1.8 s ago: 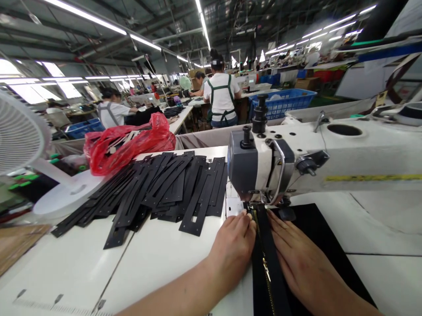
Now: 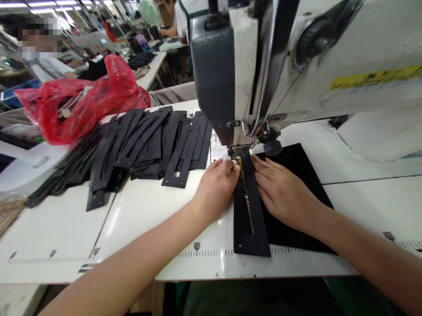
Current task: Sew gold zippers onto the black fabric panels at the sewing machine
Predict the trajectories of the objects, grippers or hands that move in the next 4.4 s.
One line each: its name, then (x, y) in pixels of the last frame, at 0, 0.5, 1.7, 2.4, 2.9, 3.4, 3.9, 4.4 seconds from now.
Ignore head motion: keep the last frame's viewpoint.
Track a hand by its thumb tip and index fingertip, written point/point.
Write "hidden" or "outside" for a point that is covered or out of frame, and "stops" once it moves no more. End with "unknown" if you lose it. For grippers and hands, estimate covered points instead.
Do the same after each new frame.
black fabric panel with gold zipper: (257, 200) (255, 190) (255, 177) (255, 177) (253, 175) (255, 172) (255, 172) (252, 165)
left hand: (237, 174)/(240, 173) (233, 171)/(238, 169) (237, 171)/(239, 172) (237, 180)/(246, 173) (237, 180)/(244, 174) (238, 185)/(243, 178) (241, 175)/(242, 175) (237, 173)/(238, 174)
right hand: (256, 182)/(244, 170) (261, 174)/(245, 165) (266, 190)/(245, 175) (254, 162)/(248, 162) unknown

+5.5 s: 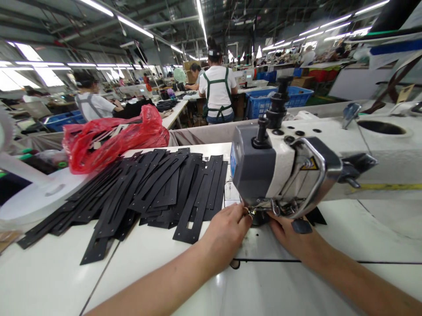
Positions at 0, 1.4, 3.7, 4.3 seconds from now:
black fabric panel with gold zipper: (262, 218) (264, 214) (327, 257) (320, 262)
left hand: (248, 227)/(252, 223) (244, 221)/(251, 221) outside/(342, 300) (254, 240)/(256, 232)
right hand: (273, 215)/(262, 217) (272, 209)/(263, 208) unknown

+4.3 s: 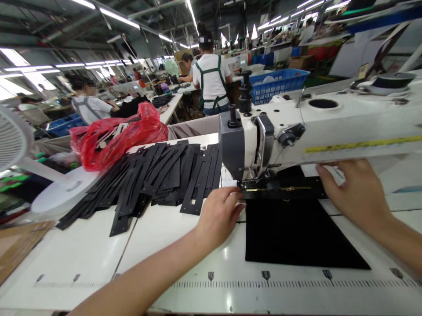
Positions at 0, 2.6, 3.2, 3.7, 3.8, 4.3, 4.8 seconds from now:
black fabric panel with gold zipper: (293, 215) (290, 216) (290, 216) (286, 213) (280, 214) (286, 213) (286, 212)
left hand: (244, 205)/(246, 201) (242, 199)/(245, 194) (242, 198)/(244, 194) (239, 200)/(244, 196) (240, 200)/(244, 196) (243, 200)/(246, 198) (243, 197)/(245, 198)

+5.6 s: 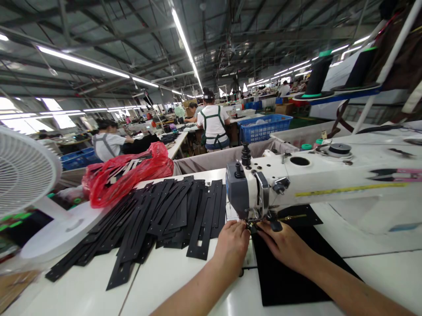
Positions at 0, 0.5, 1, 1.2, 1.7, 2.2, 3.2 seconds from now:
black fabric panel with gold zipper: (293, 250) (294, 249) (291, 250) (291, 251) (293, 252) (293, 252) (292, 289)
left hand: (250, 235)/(251, 235) (248, 232)/(251, 235) (248, 234)/(250, 234) (248, 234)/(250, 235) (249, 234)/(252, 234) (248, 234)/(251, 235) (270, 274)/(275, 264)
right hand: (264, 230)/(253, 225) (263, 231)/(252, 229) (262, 229)/(255, 225) (261, 230)/(252, 227) (262, 230)/(252, 229) (263, 231)/(253, 231) (314, 272)/(303, 277)

